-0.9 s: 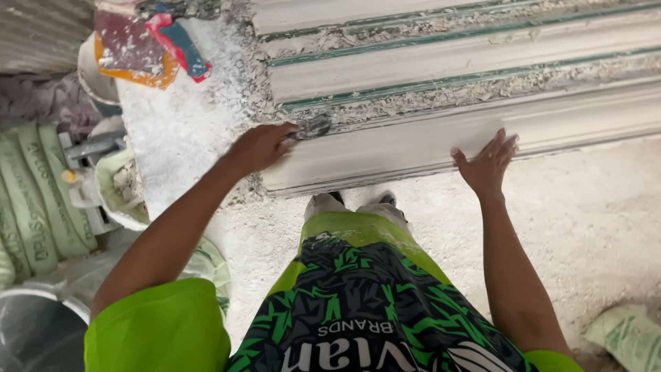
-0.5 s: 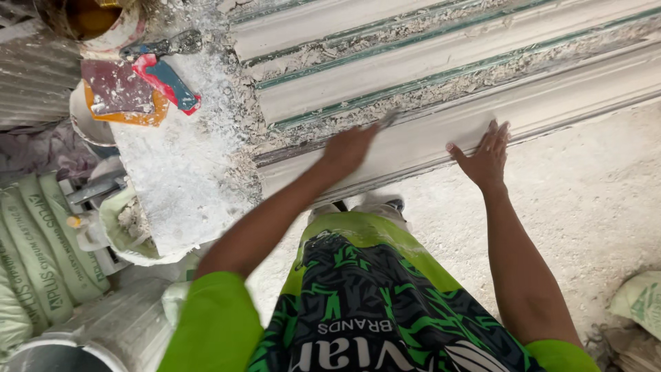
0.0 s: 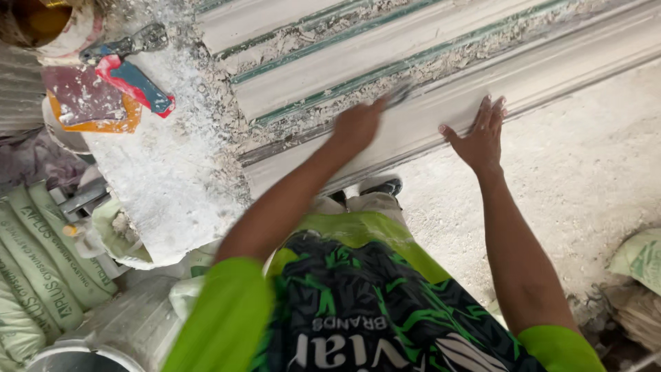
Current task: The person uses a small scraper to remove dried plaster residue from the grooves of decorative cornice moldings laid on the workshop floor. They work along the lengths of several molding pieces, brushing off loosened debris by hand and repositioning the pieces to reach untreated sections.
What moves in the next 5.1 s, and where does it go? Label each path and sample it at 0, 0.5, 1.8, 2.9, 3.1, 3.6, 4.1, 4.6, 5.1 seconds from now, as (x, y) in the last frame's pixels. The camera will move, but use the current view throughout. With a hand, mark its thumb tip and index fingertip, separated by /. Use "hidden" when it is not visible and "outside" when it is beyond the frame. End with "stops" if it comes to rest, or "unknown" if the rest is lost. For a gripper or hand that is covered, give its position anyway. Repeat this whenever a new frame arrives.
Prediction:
small metal scraper: (393, 98) (278, 162) (473, 78) (411, 82) (377, 94) (518, 43) (541, 49) (453, 87) (576, 29)
left hand: (379, 109)/(391, 90) (243, 190)/(262, 164) (461, 96)/(455, 95) (399, 97)/(389, 94) (367, 105)/(355, 99) (496, 59)/(507, 36) (524, 66)/(527, 59) (425, 114)/(447, 95) (567, 40)/(579, 20)
right hand: (437, 128)/(492, 92) (438, 130)/(488, 97) (440, 132)/(486, 97) (512, 113)/(529, 92) (529, 88)/(577, 59) (521, 88)/(574, 58) (524, 91)/(577, 60) (530, 93)/(584, 60) (542, 88)/(597, 55)

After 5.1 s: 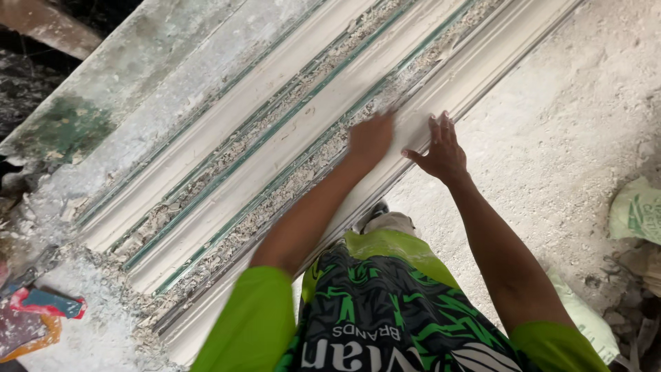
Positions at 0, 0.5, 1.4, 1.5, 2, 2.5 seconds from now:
small metal scraper: (393, 107) (339, 154) (357, 120) (394, 87) (374, 129) (481, 38)
left hand: (390, 120)/(393, 99) (332, 176)/(323, 162) (350, 142)/(338, 126) (384, 115)/(379, 91) (349, 163)/(360, 134) (465, 57)/(464, 52)
right hand: (399, 153)/(431, 110) (398, 158)/(427, 122) (453, 90)/(485, 47) (456, 89)/(487, 46) (465, 87)/(492, 46) (473, 83)/(500, 38)

